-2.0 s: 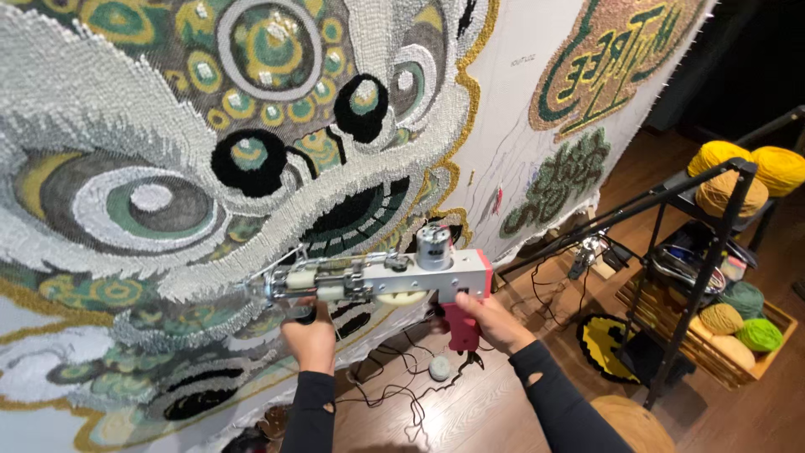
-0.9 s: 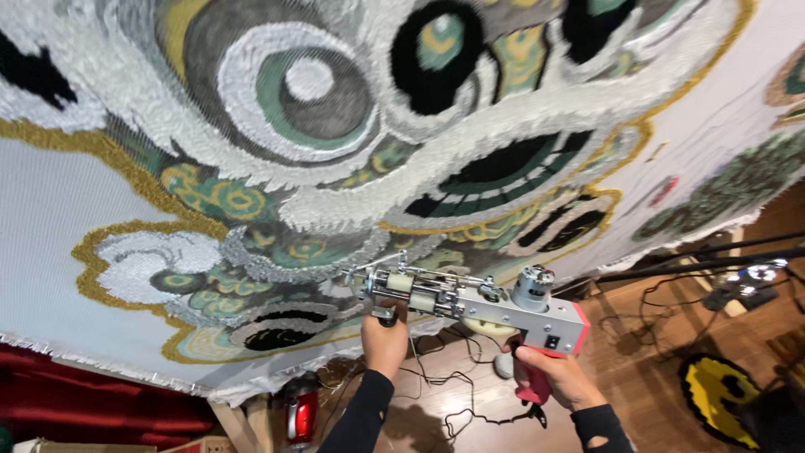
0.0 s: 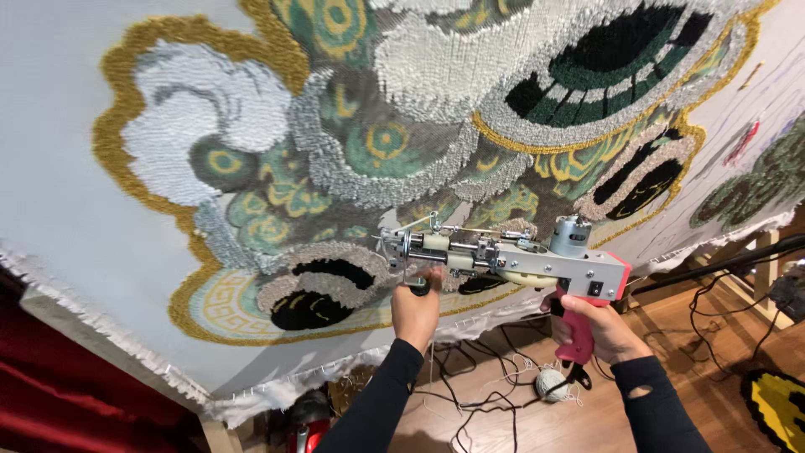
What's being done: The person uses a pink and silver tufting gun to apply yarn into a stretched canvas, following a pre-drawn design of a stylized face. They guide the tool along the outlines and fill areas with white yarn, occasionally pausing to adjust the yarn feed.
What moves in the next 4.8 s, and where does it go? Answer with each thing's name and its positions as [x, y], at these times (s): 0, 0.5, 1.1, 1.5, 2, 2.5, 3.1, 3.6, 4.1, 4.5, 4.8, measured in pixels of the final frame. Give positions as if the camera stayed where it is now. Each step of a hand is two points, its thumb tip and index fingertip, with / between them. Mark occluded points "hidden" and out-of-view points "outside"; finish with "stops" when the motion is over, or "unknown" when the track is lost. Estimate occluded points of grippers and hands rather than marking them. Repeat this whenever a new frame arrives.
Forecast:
pink and silver tufting gun: [522, 263] [530, 241] [534, 277] [500, 287] [447, 291] [436, 298] [429, 301] [425, 299] [406, 293] [366, 308] [371, 311]
left hand: [440, 268]/[439, 279] [445, 263]/[443, 265] [449, 300]/[437, 296] [422, 308]/[410, 306] [376, 303]/[370, 309] [367, 304]/[360, 312] [361, 307]/[354, 311] [359, 302]/[348, 309] [343, 292]/[337, 300] [306, 288]/[290, 294] [283, 279]/[270, 281]
right hand: [564, 299]/[557, 301] [586, 274]/[557, 292] [590, 312]/[562, 318] [550, 324]/[528, 339] [484, 334]/[469, 347] [466, 340]/[456, 352] [458, 343]/[447, 356] [450, 341]/[440, 353] [416, 340]/[419, 347] [354, 370]/[367, 362] [353, 375]/[355, 373]

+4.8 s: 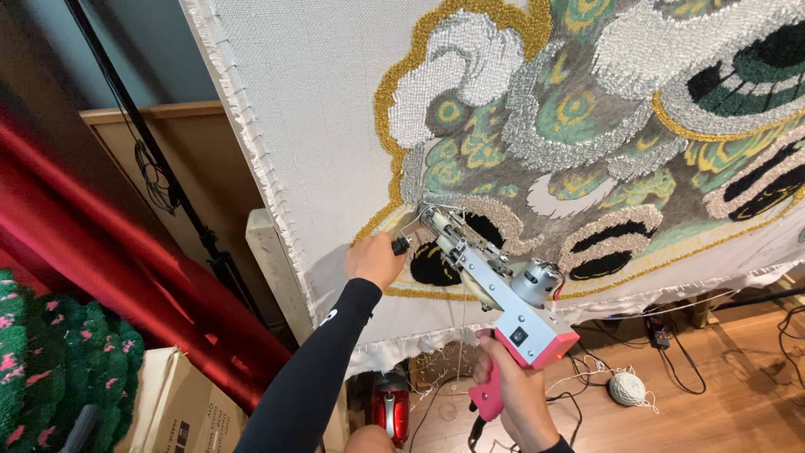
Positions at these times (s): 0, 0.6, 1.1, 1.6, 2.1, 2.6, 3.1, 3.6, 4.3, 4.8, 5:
pink and silver tufting gun: [494, 286] [492, 280] [488, 276] [491, 277] [519, 280] [562, 300] [549, 301] [545, 300] [535, 289] [491, 279] [485, 279]
left hand: [403, 250]/[389, 252] [401, 246]/[389, 246] [402, 248]/[392, 240] [401, 245]/[391, 239] [456, 262]/[451, 259] [493, 274]/[479, 276] [480, 279]/[477, 286] [477, 281]/[476, 287] [467, 271]/[468, 278] [444, 254]/[443, 260] [433, 248]/[426, 259]
right hand: [485, 341]/[483, 341] [482, 334]/[484, 333] [485, 335]/[482, 331] [483, 331]/[482, 330] [524, 344]/[518, 337] [572, 368]/[555, 348] [562, 367]/[544, 351] [556, 363]/[539, 350] [545, 349]/[529, 337] [492, 336]/[488, 320] [484, 334]/[481, 322]

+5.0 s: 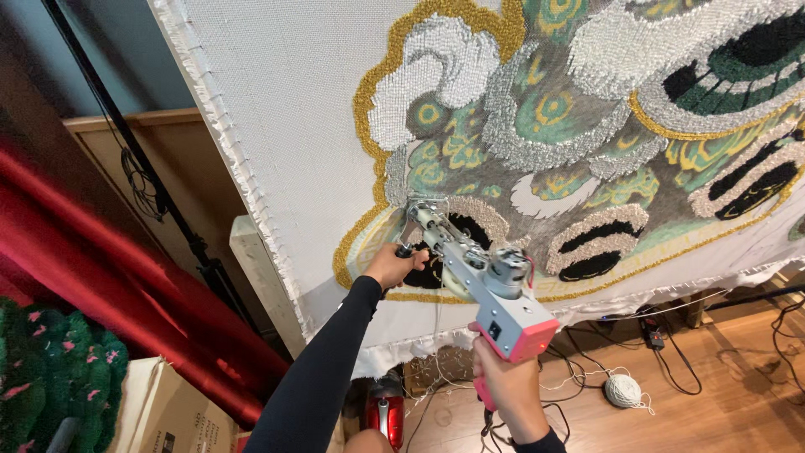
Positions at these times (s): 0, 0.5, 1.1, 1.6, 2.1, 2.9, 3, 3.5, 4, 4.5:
pink and silver tufting gun: [478, 284] [481, 283] [482, 276] [532, 282] [553, 294] [521, 279] [512, 277] [485, 272] [490, 269] [491, 267]
left hand: [426, 254]/[419, 265] [424, 248]/[410, 265] [425, 240]/[413, 259] [469, 264]/[461, 264] [483, 272]/[478, 274] [461, 265]/[460, 276] [456, 261]/[456, 270] [434, 246]/[434, 250] stops
right hand: [477, 341]/[474, 329] [479, 337]/[478, 333] [479, 331]/[477, 327] [549, 349]/[534, 334] [568, 363]/[548, 345] [533, 344]/[518, 329] [521, 341]/[509, 324] [485, 329]/[484, 325] stops

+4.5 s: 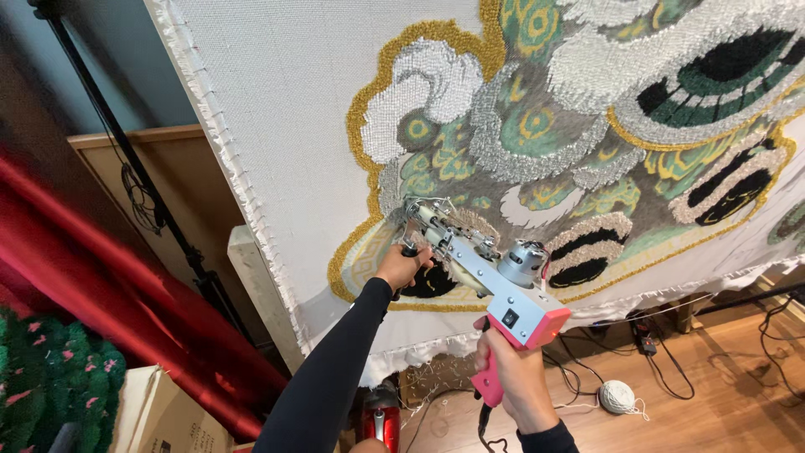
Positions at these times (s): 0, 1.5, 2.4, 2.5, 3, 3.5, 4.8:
pink and silver tufting gun: [485, 273] [554, 288] [535, 290] [537, 292] [539, 293] [523, 285] [491, 279]
left hand: [431, 250]/[429, 256] [481, 275]/[478, 269] [471, 278]/[471, 287] [472, 279]/[472, 288] [473, 281]/[471, 287] [463, 272]/[460, 277] [433, 252]/[432, 258]
right hand: [486, 331]/[482, 327] [577, 358]/[553, 342] [552, 351]/[532, 339] [556, 352]/[534, 341] [557, 352]/[535, 343] [535, 345]/[520, 335] [482, 334]/[479, 330]

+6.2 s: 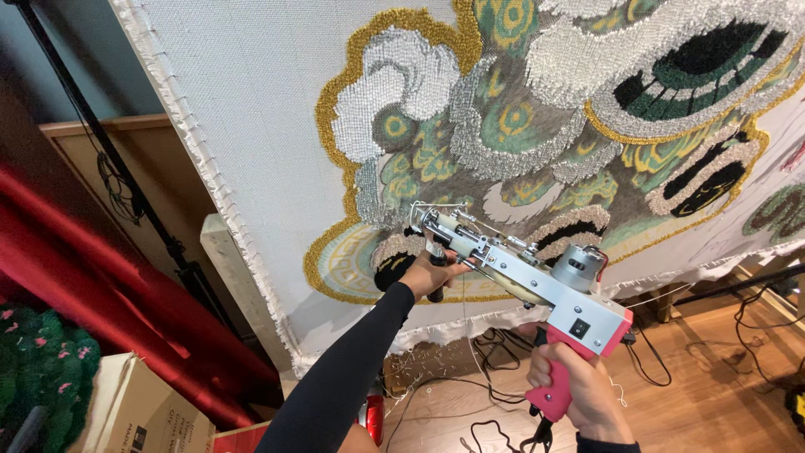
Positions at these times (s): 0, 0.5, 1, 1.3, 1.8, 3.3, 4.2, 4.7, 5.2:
pink and silver tufting gun: [531, 282] [507, 277] [485, 267] [456, 266] [461, 265] [536, 288] [556, 295] [551, 296] [547, 303]
left hand: [465, 266]/[461, 264] [444, 267]/[440, 258] [434, 257]/[434, 264] [414, 247]/[410, 252] [412, 245]/[411, 253] [462, 272]/[457, 262] [387, 217]/[383, 216] [392, 236]/[379, 214] [371, 230]/[382, 189]
right hand: [545, 347]/[525, 332] [522, 339]/[502, 328] [491, 326]/[479, 315] [456, 320]/[451, 309] [457, 319]/[453, 316] [548, 355]/[528, 339] [559, 365]/[541, 349] [555, 368]/[538, 352] [551, 373]/[533, 357]

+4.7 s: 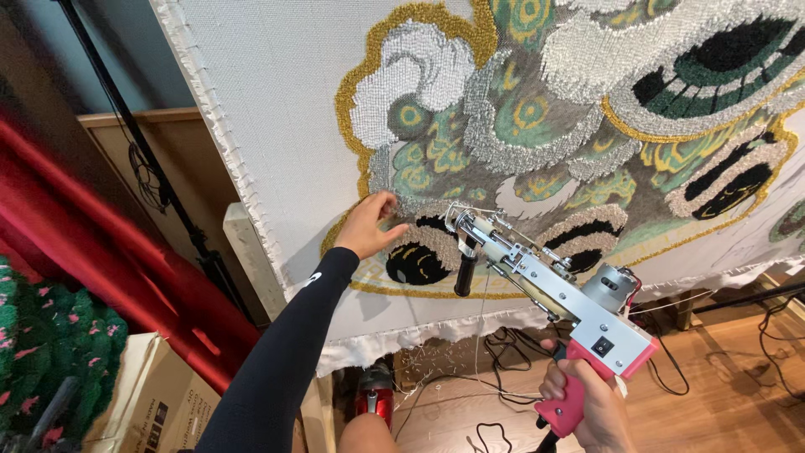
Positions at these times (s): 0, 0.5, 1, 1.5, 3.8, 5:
pink and silver tufting gun: [562, 292] [558, 299] [561, 297] [585, 264] [420, 231] [510, 204]
left hand: [406, 228]/[394, 206] [385, 221]/[398, 181] [379, 222]/[395, 189] [476, 283]/[461, 259] [345, 250]/[356, 262] [427, 251]/[429, 245]
right hand: [564, 362]/[547, 347] [559, 368]/[542, 351] [562, 366]/[544, 349] [614, 337]/[593, 324] [754, 40]/[732, 7] [547, 244]/[546, 244]

